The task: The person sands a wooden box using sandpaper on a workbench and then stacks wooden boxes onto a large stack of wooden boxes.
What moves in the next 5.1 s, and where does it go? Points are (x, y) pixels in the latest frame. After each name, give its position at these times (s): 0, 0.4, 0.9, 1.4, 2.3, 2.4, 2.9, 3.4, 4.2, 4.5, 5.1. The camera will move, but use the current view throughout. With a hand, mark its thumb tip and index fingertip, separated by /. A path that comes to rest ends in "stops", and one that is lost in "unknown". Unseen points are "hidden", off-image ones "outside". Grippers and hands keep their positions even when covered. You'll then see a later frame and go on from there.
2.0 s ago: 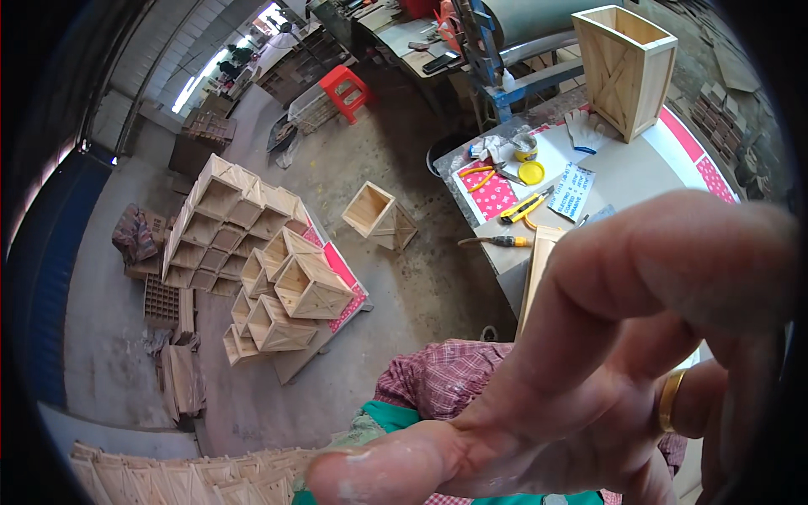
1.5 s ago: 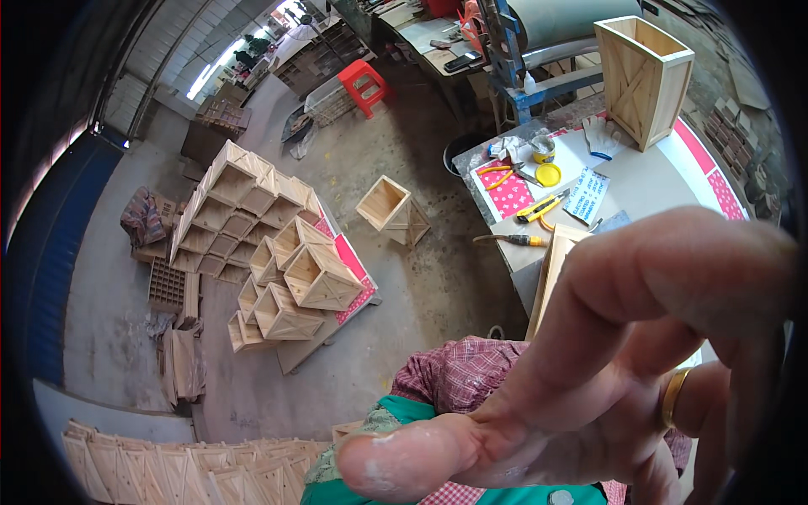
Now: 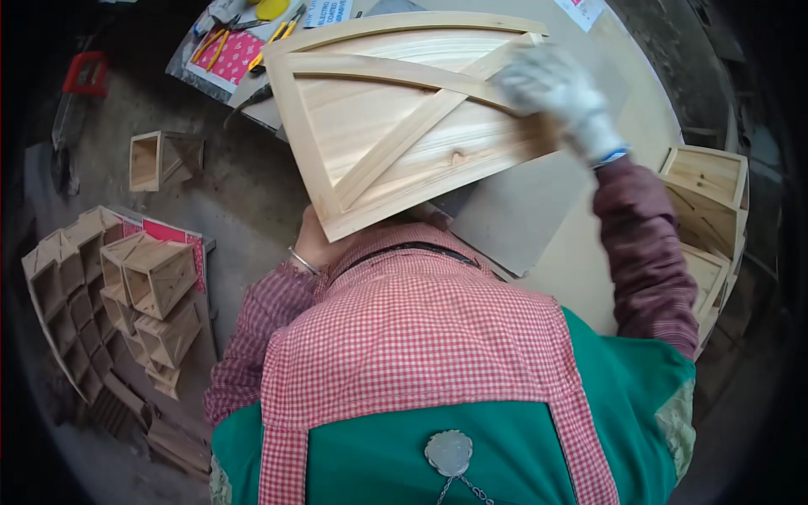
wooden box with cross braces: (410, 120) (407, 110) (413, 101) (410, 106) (412, 106) (406, 109) (407, 110) (416, 115) (437, 106) (426, 113) (433, 110)
folded piece of sandpaper: (508, 86) (403, 151) (408, 118) (438, 89) (534, 86) (468, 49) (494, 46) (498, 46) (349, 130) (524, 77) hidden
left hand: (363, 226)/(355, 195) (358, 213)/(351, 186) (360, 221)/(346, 183) (357, 225)/(343, 188) (358, 221)/(345, 188) (360, 225)/(347, 191) (359, 227)/(339, 186) (368, 221)/(351, 187) (365, 210)/(358, 182) (360, 207)/(360, 185) (367, 204)/(365, 183)
right hand: (530, 85)/(508, 66) (463, 185)/(432, 164) (442, 148)/(417, 125) (475, 112)/(454, 90) (526, 91)/(511, 63) (504, 80)/(490, 47) (492, 88)/(471, 59) (502, 86)/(467, 65) (436, 159)/(388, 146) (531, 109)/(502, 88) (416, 201)/(405, 192)

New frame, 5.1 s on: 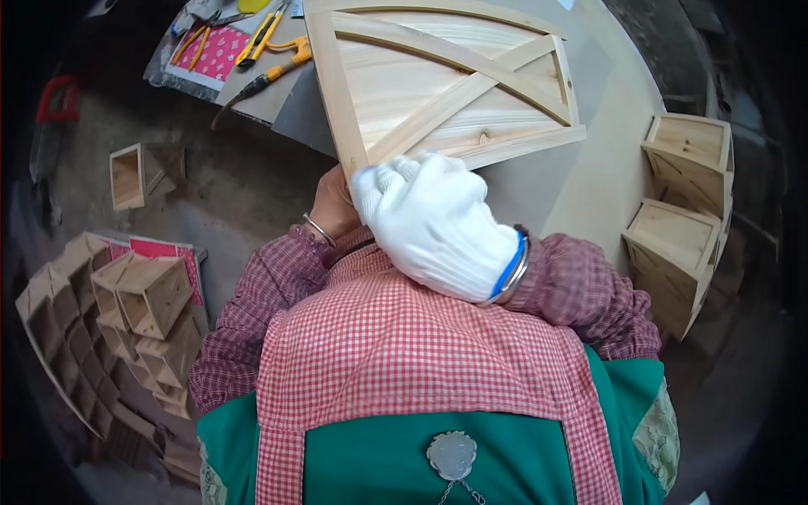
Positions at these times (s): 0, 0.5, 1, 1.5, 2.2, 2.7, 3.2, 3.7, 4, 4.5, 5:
wooden box with cross braces: (442, 91) (433, 97) (433, 92) (432, 98) (424, 103) (434, 72) (434, 72) (455, 69) (468, 79) (479, 88) (471, 83)
folded piece of sandpaper: hidden hidden hidden (410, 40) (403, 32) (398, 57) (523, 78) (524, 68) (536, 84) (570, 59) (529, 68)
left hand: (379, 190)/(374, 169) (384, 202)/(387, 178) (384, 200)/(384, 170) (390, 204)/(387, 171) (374, 199)/(374, 176) (297, 99)/(298, 78) outside outside outside (384, 12)/(369, 0) (382, 12)/outside
right hand: (446, 180)/(434, 171) (436, 181)/(434, 167) (434, 179)/(383, 158) (454, 98)/(413, 54) (427, 77)/(390, 57) (423, 71)/(384, 53) (551, 89)/(521, 55) (546, 99)/(513, 59) (537, 95)/(515, 63) (581, 91)/(568, 59) (563, 86)/(549, 60)

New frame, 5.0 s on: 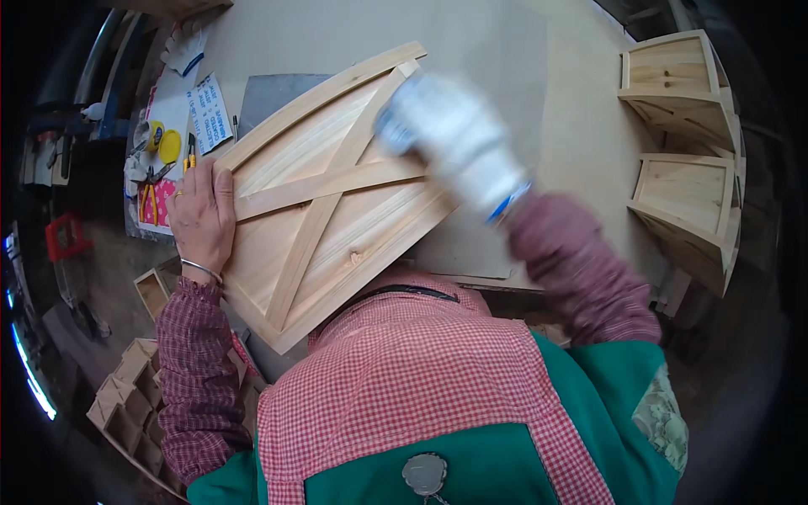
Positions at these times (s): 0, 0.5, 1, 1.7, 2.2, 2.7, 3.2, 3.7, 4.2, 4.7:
wooden box with cross braces: (328, 196) (332, 198) (315, 205) (320, 202) (325, 202) (336, 195) (316, 211) (315, 220) (305, 241) (277, 252)
folded piece of sandpaper: (394, 126) (326, 153) (330, 123) (385, 144) (346, 180) (373, 168) (400, 156) (325, 259) (291, 312) (365, 217)
left hand: (223, 174)/(211, 160) (225, 172)/(213, 160) (227, 172)/(215, 158) (230, 171)/(218, 159) (231, 168)/(219, 154) (231, 165)/(218, 153) (231, 163)/(219, 151) (227, 163)/(219, 149) (211, 158)/(211, 140) (193, 166)/(197, 148)
right hand: (447, 120)/(413, 99) (400, 137)/(356, 106) (349, 132)/(300, 116) (419, 162)/(386, 154) (387, 198)/(364, 180) (333, 278)/(294, 273) (418, 204)/(384, 198) (352, 303)/(313, 291) (329, 320)/(286, 313) (370, 250)/(331, 240)

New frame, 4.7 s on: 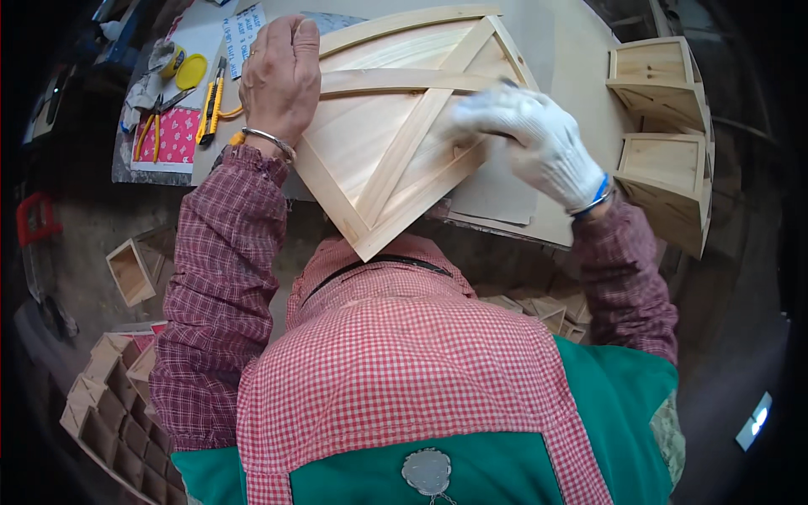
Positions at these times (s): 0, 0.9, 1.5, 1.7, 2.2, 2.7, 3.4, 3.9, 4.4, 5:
wooden box with cross braces: (398, 120) (412, 114) (415, 100) (424, 91) (422, 93) stops
folded piece of sandpaper: (490, 101) (313, 41) (359, 18) outside (500, 30) (469, 84) (501, 51) (479, 51) (586, 106) (541, 81)
left hand: (310, 24)/(299, 21) (252, 34)/(264, 22) (251, 39)/(251, 30) (254, 38)/(253, 30) (261, 37)/(257, 29) (267, 34)/(262, 28) stops
right hand: (485, 134)/(447, 122) (367, 74)/(333, 49) (393, 45)/(365, 33) (522, 19)/(493, 6) (513, 50)/(491, 29) (479, 103)/(462, 92) (492, 91)/(483, 61) (472, 97)/(452, 59) (577, 118)/(567, 101) (554, 117)/(546, 100)

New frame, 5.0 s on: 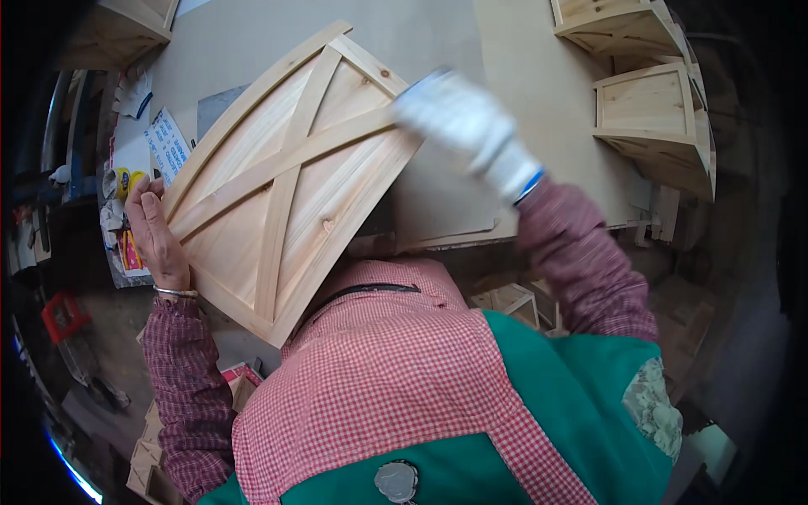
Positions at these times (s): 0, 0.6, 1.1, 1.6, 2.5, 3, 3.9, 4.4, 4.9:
wooden box with cross braces: (288, 179) (286, 187) (272, 213) (282, 201) (264, 211) (277, 188) (293, 179) (280, 186) (269, 202)
folded piece of sandpaper: (417, 88) (462, 65) (155, 193) (397, 19) (331, 89) (320, 90) (398, 45) (393, 51) (383, 67)
orange-handled blade tool: hidden hidden (171, 258) (171, 258) (177, 190) (195, 383) (241, 178) (161, 172) hidden
left hand: (145, 200)/(148, 181) (143, 194)/(145, 178) (184, 280)/(182, 264) (166, 269)/(177, 247) (184, 212)/(171, 205) (210, 397)/(198, 402) (219, 218)/(205, 217) (160, 193)/(149, 190) (177, 190)/(186, 190)
right hand: (450, 124)/(429, 110) (478, 77)/(449, 64) (205, 171)/(172, 186) (431, 26)/(392, 17) (376, 100)/(334, 81) (356, 94)/(330, 78) (403, 73)/(399, 44) (403, 75)/(399, 50) (390, 79)/(390, 57)

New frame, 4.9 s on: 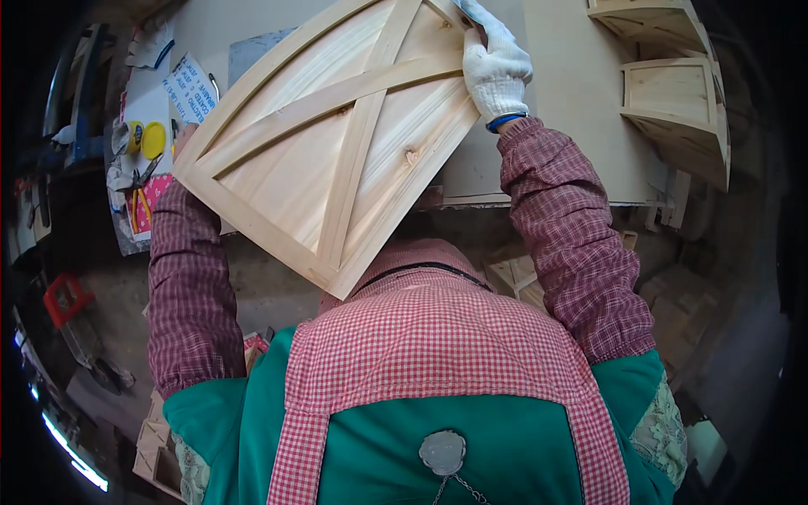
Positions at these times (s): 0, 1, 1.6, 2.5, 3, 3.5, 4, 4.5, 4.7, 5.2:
wooden box with cross braces: (335, 133) (331, 102) (340, 130) (338, 136) (325, 120) outside hidden hidden (724, 173) (723, 147)
folded piece of sandpaper: (470, 15) (493, 19) (486, 70) (489, 63) (499, 66) (546, 15) (659, 258) (121, 175) (147, 92) (279, 20)
left hand: (202, 135)/(211, 137) (154, 256)/(167, 203) (292, 283)/(279, 261) (278, 300)/(268, 273) (244, 208)/(253, 196) unknown
right hand: (476, 27)/(477, 8) (488, 16)/outside (488, 81)/(474, 72) (491, 75)/(479, 63) (497, 80)/(488, 59) (527, 30)/(517, 25) (644, 225)/(668, 229) (117, 144)/(118, 141) (141, 72)/(153, 83) (248, 8)/(270, 22)

